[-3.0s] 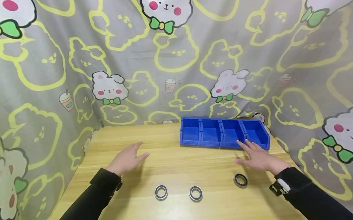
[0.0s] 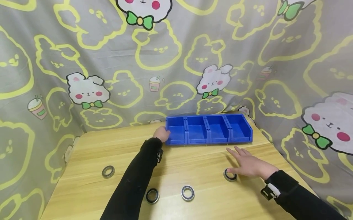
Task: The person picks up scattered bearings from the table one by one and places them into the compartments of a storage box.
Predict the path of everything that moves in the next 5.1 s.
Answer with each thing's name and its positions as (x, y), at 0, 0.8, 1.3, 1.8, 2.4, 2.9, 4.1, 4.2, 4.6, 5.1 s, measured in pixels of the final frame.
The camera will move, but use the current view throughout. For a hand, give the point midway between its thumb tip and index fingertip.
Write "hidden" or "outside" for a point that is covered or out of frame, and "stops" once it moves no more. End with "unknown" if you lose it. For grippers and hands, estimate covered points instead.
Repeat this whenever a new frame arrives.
blue four-compartment storage box: (207, 130) (189, 134) (181, 138) (175, 145) (173, 150) (172, 151) stops
metal ring bearing: (231, 175) (231, 175) (231, 175) (231, 175) (231, 175) (231, 175) (226, 174) (227, 174) (226, 173) (225, 164)
left hand: (171, 132) (151, 138) (142, 144) (135, 153) (132, 157) (131, 161) stops
right hand: (231, 160) (229, 162) (228, 163) (226, 166) (226, 171) (228, 176) (229, 179) (229, 178) (229, 177) (226, 168)

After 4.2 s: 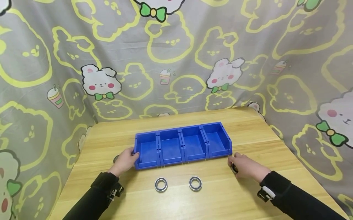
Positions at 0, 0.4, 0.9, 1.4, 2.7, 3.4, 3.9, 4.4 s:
metal ring bearing: (235, 168) (235, 168) (234, 159) (226, 142) (210, 139) hidden hidden (212, 140)
right hand: (237, 172) (238, 172) (235, 162) (227, 145) (213, 139) (211, 138) (212, 137) (212, 135)

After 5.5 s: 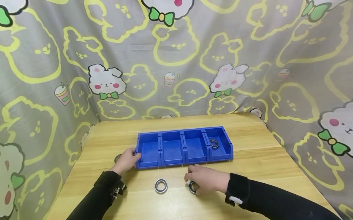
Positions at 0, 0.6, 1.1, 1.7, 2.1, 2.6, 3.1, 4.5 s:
metal ring bearing: (194, 187) (193, 189) (193, 189) (191, 183) (190, 176) (194, 154) (194, 143) hidden
right hand: (196, 190) (195, 193) (196, 192) (193, 185) (191, 178) (194, 157) (196, 146) (193, 148)

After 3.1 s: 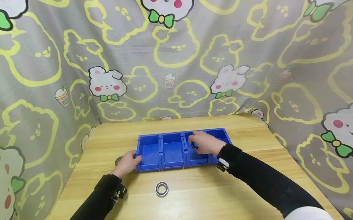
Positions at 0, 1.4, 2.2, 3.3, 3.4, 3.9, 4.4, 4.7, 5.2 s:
left hand: (145, 157) (145, 157) (145, 157) (145, 157) (144, 157) (144, 157) (144, 156) (144, 152) (161, 158)
right hand: (197, 148) (194, 150) (193, 148) (230, 132) (231, 133) (229, 137) stops

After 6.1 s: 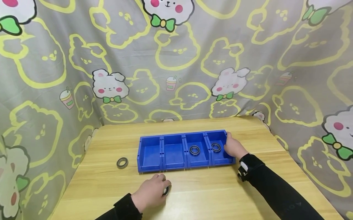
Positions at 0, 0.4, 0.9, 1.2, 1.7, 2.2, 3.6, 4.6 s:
metal ring bearing: (165, 191) (166, 191) (167, 192) (169, 179) (173, 145) hidden (174, 152) (174, 152)
left hand: (170, 193) (170, 195) (170, 195) (175, 182) (179, 149) (183, 152) (180, 145) (128, 156)

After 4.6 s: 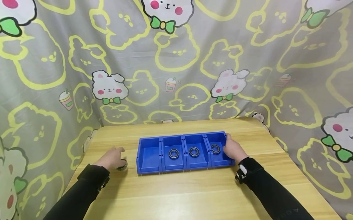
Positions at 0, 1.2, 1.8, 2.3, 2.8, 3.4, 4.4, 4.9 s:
metal ring bearing: (122, 164) (125, 161) (133, 145) (149, 146) hidden hidden (151, 156) (151, 156)
left hand: (128, 158) (130, 164) (138, 148) (155, 149) (160, 157) (159, 156) (148, 141) (136, 142)

